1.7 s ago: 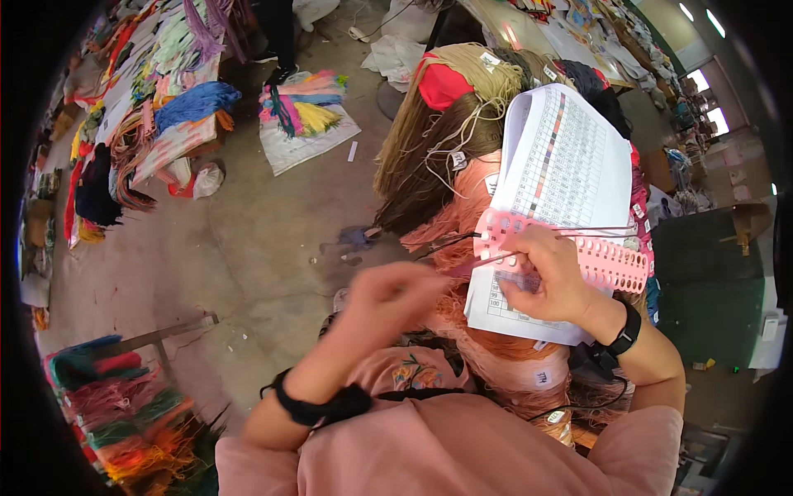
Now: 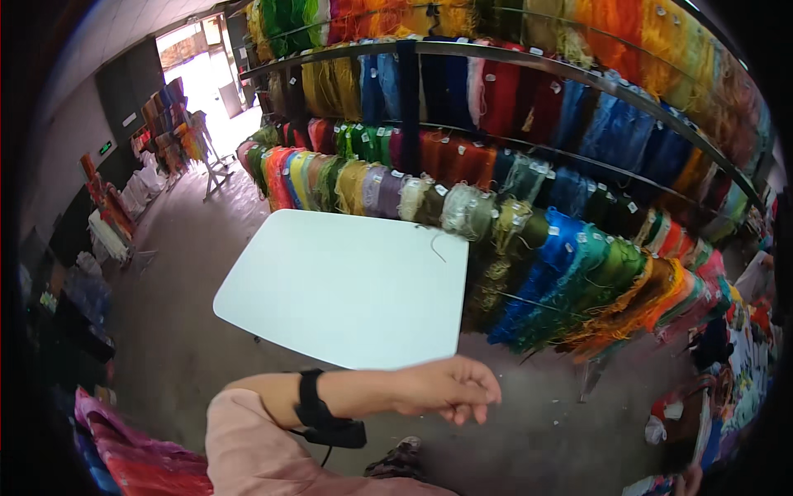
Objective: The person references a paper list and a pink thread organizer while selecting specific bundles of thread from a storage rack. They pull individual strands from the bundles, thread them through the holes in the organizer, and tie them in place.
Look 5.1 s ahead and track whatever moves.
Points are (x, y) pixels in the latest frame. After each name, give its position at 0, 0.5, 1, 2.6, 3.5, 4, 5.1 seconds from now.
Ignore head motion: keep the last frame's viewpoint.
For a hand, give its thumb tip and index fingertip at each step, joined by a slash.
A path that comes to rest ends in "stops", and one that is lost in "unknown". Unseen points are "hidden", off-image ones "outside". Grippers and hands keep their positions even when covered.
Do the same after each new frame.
left hand: (489, 396)/(494, 401) (284, 131)/(286, 135) (325, 131)/(324, 133) (325, 131)/(323, 130) (328, 125)/(328, 127) (316, 116)/(317, 119) unknown
right hand: (672, 465)/(679, 455) (423, 344)/(421, 337) (410, 334)/(409, 331) stops

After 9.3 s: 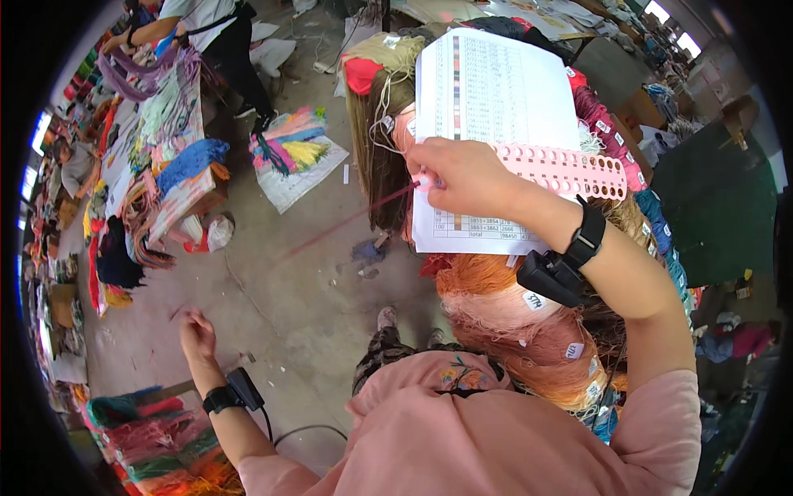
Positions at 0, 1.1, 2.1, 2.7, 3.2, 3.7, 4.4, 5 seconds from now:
pink thread organizer: (527, 171) (557, 259) (623, 323) (627, 314) hidden hidden hidden hidden
purple thread strand: hidden (468, 212) (519, 226) (519, 226) hidden hidden hidden hidden
dark red thread strand: (335, 227) (471, 212) (521, 222) stops
left hand: (190, 315)/(193, 315) (440, 169)/(449, 150) (474, 148)/(479, 125) (471, 149)/(474, 131) (354, 242)/(349, 233) (199, 409)/(204, 405) (162, 483)/(153, 480) (170, 490)/(162, 488)
right hand: (434, 192)/(423, 175) (575, 334)/(601, 276) (598, 355)/(640, 329) (599, 349)/(640, 325) unknown

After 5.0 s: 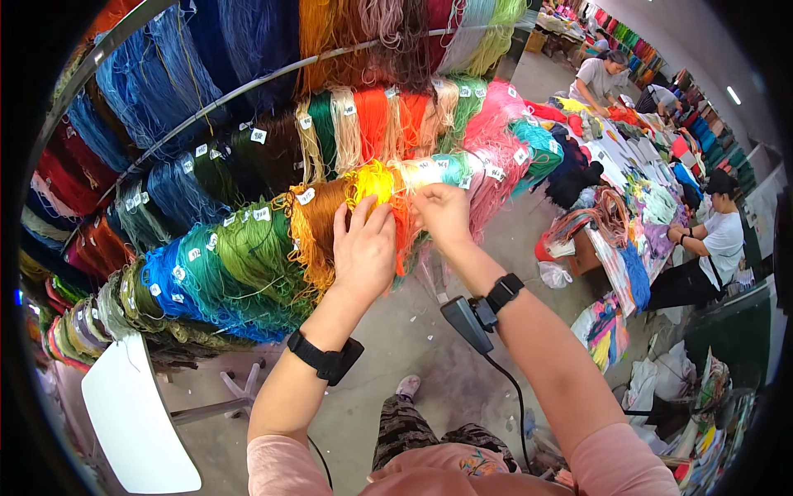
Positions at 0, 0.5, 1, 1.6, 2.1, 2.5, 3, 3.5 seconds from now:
peach thread strand: hidden (495, 210) (689, 449) hidden hidden hidden hidden hidden
left hand: (385, 236)/(389, 217) (381, 251)/(385, 234) (644, 389)/(653, 390) outside unknown
right hand: (415, 197)/(413, 204) (557, 241)/(555, 241) (680, 464)/(677, 462) unknown

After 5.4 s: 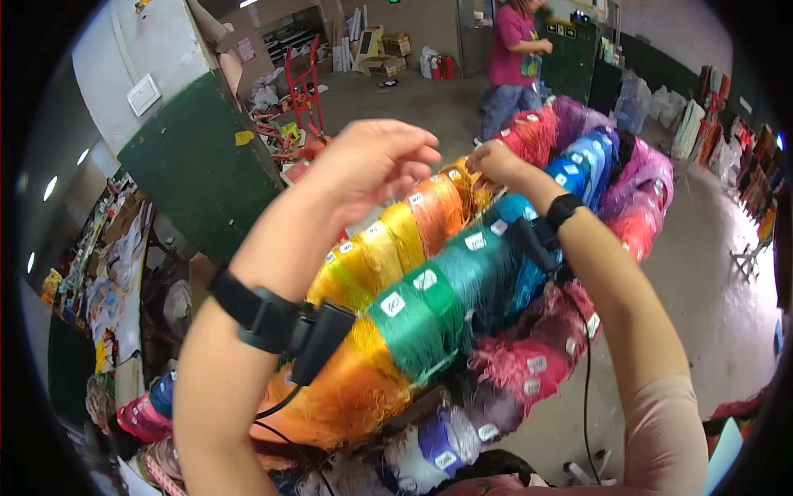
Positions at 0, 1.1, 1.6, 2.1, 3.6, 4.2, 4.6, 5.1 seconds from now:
pink thread organizer: (159, 471) (159, 471) (159, 471) (159, 471) outside stops
orange thread strand: hidden (222, 380) outside outside (176, 477) outside outside outside

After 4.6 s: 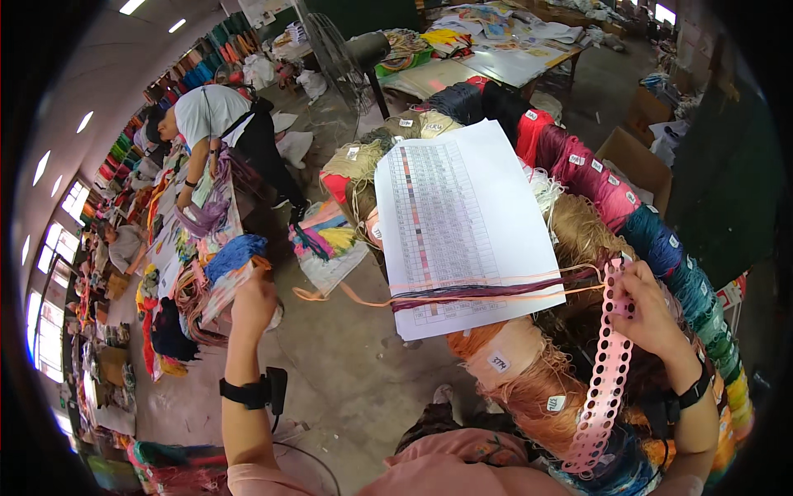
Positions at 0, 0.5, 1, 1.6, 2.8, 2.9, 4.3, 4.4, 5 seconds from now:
orange thread strand: (458, 299) (478, 300) (478, 300) (478, 300) hidden hidden hidden hidden hidden
left hand: (278, 278)/(279, 277) (418, 243)/(426, 224) stops
right hand: (616, 320)/(625, 296) (625, 328)/(628, 307) (631, 371)/(631, 373) (615, 400)/(613, 395) unknown

